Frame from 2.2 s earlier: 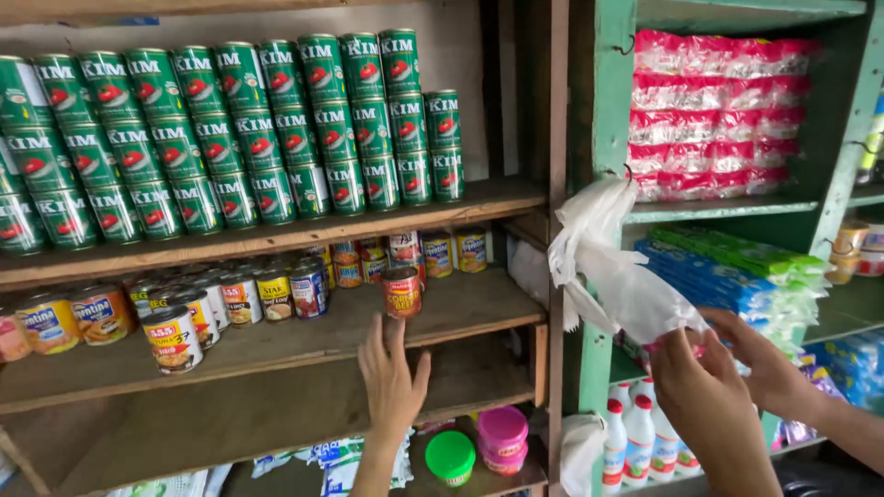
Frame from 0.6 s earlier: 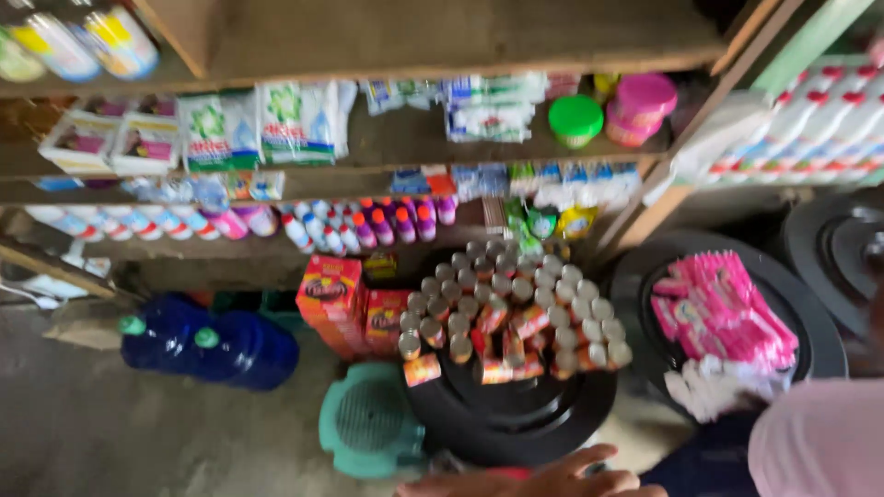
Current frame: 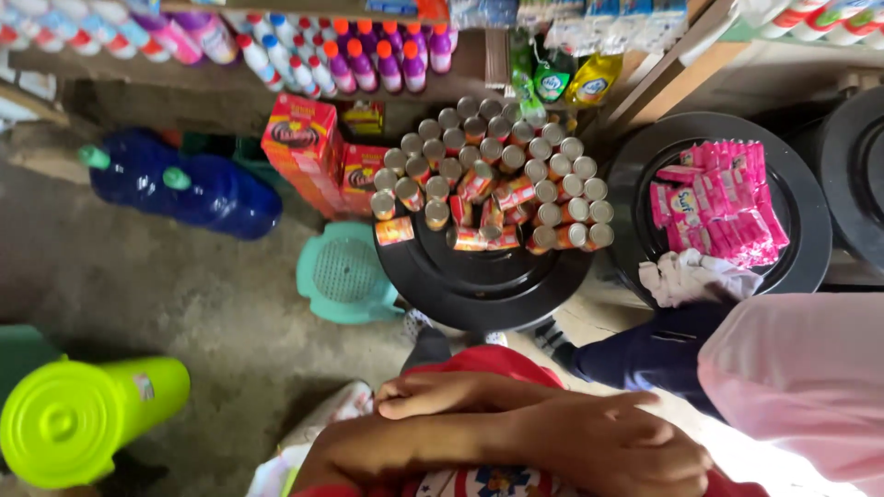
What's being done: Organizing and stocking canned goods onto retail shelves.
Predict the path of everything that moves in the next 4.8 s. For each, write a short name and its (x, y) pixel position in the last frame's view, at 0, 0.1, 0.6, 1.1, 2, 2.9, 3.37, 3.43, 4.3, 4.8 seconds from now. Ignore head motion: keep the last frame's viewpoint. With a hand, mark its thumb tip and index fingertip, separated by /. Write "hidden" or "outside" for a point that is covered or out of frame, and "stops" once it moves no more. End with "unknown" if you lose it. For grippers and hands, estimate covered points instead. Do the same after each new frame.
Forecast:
left hand: (663, 474)/(687, 466) (679, 496)/(689, 479) outside outside/(653, 484) (502, 496)/(498, 491) (457, 358)/(457, 349) (418, 327)/(415, 325) (408, 325)/(405, 322) (271, 353)/(275, 362) (316, 340)/(317, 346)
right hand: (386, 399)/(373, 399) (427, 431)/(416, 429) outside/(456, 492) outside/(392, 480) (336, 468)/(343, 448) (559, 251)/(551, 270) (497, 282)/(514, 276) (490, 284)/(496, 278) (419, 281)/(415, 300) (436, 314)/(431, 323)

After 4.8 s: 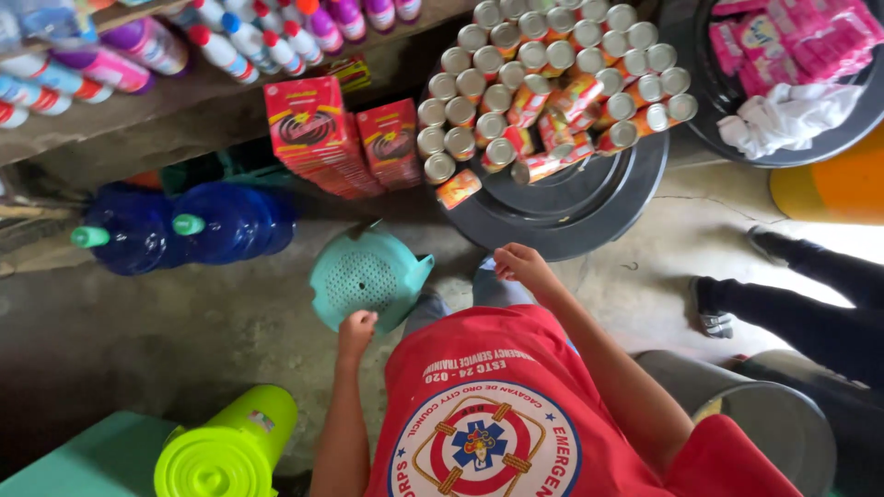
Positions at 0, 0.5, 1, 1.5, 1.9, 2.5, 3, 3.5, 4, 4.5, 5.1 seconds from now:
red-orange Lucky 7 can: (459, 189) (459, 189) (459, 189) (462, 184) (469, 195) (567, 240) (579, 251) (567, 234) (504, 217) (513, 158) (537, 160)
left hand: (372, 312)/(374, 318) (425, 275)/(422, 276) (430, 232)/(421, 221) (458, 221)/(438, 194) (470, 225)/(455, 209) (485, 256)/(479, 237) (463, 280)/(457, 272) (442, 267)/(437, 261) (452, 204)/(465, 215) (492, 161)/(509, 137) (490, 162)/(508, 113)
right hand: (500, 250)/(497, 261) (561, 212)/(553, 221) (577, 215)/(566, 224) (545, 222)/(537, 228) (515, 238)/(516, 237) (536, 254)/(558, 235) (537, 261)/(550, 238) (526, 252)/(545, 227) (521, 211)/(522, 205) (596, 140)/(572, 114) (496, 196)/(547, 134)

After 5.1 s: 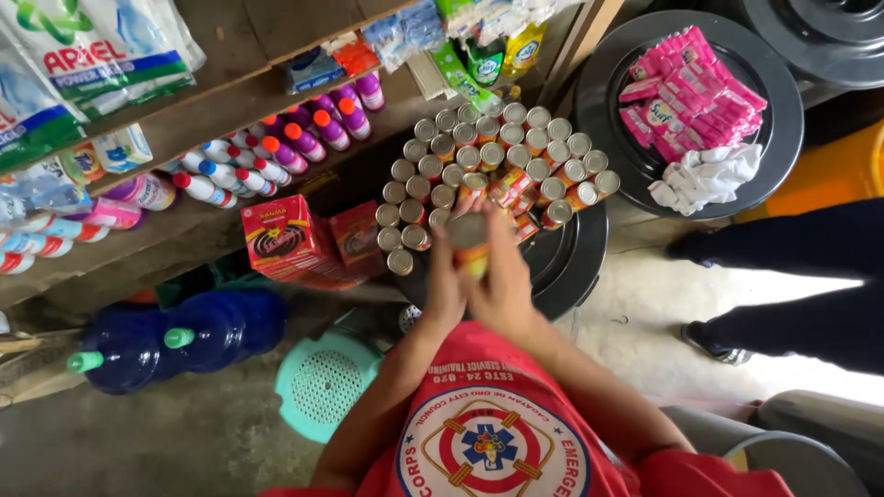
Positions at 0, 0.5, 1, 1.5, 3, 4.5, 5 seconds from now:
red-orange Lucky 7 can: (470, 244) (471, 225) (483, 265) (447, 245) (373, 209) outside outside
left hand: (454, 241)/(463, 197) (460, 243)/(465, 216) (457, 252)/(476, 237) (422, 246)/(447, 239) unknown
right hand: (466, 268)/(496, 210) (471, 321)/(468, 253) (487, 303)/(475, 228) (464, 347)/(431, 279) (384, 237)/(383, 217) outside outside

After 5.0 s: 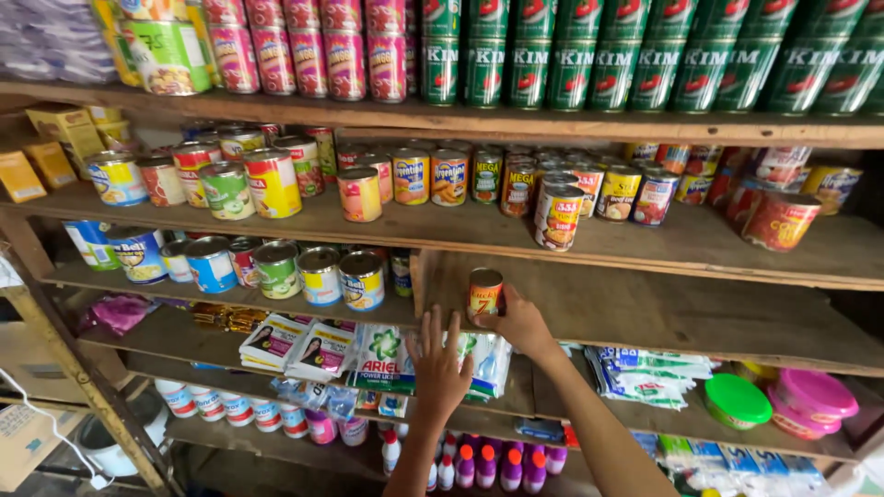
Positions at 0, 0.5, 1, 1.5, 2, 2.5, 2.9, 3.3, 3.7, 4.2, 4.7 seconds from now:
red-orange Lucky 7 can: (483, 297) (469, 285) (455, 266) (452, 267) (446, 270) (438, 295) (430, 296) stops
left hand: (470, 356)/(455, 315) (468, 362)/(454, 324) (467, 363)/(455, 325) (466, 362)/(454, 326) (464, 364)/(452, 324) (462, 373)/(449, 330) (408, 496)/(407, 488) outside outside outside outside
right hand: (477, 319)/(495, 293) (463, 308)/(482, 284) (453, 279)/(470, 260) (463, 269)/(466, 263) (441, 278)/(450, 258) (439, 318)/(445, 292) (534, 390)/(535, 371) outside outside outside outside

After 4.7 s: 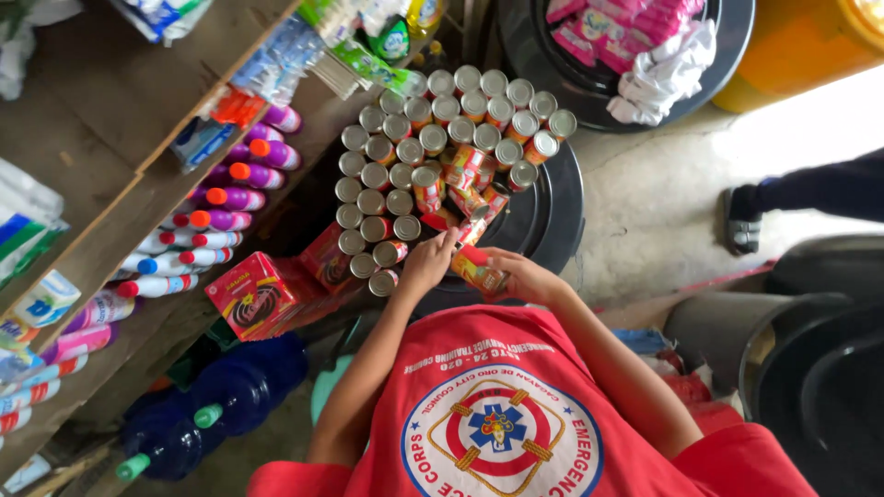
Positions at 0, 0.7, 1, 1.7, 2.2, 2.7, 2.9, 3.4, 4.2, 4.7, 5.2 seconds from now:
red-orange Lucky 7 can: (479, 269) (462, 243) (447, 184) outside outside outside outside outside outside outside outside
left hand: (450, 229)/(450, 242) (450, 259)/(440, 258) (428, 258)/(425, 249) outside outside outside outside outside outside outside outside
right hand: (489, 256)/(469, 252) (451, 260)/(446, 240) (436, 196)/(428, 184) outside outside outside outside outside outside outside outside

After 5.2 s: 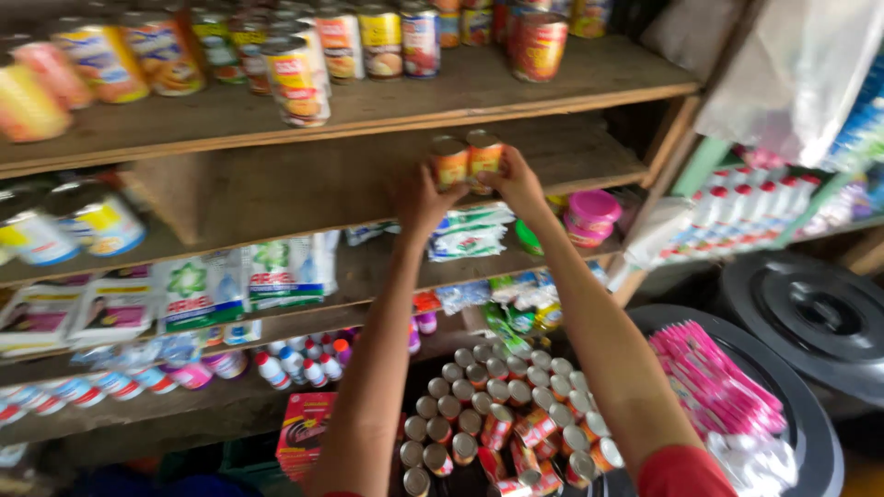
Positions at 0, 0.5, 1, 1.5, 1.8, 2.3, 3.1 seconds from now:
red-orange Lucky 7 can: (449, 163) (451, 163) (452, 187) stops
red-orange Lucky 7 can: (485, 159) (485, 159) (486, 183) stops
red-orange Lucky 7 can: (416, 482) (416, 482) (416, 482) (425, 472) (421, 475) (463, 496) (443, 374)
left hand: (470, 188)/(434, 162) (467, 194)/(430, 168) (442, 335)/(427, 313) (437, 479)/(410, 455) (432, 484)/(410, 462) (451, 480)/(441, 484) (455, 391)/(444, 373)
right hand: (483, 178)/(489, 154) (482, 179)/(489, 151) (547, 293)/(558, 263) (574, 441)/(572, 438) (547, 490)/(544, 487) (508, 492)/(505, 478) (497, 465)/(501, 431)

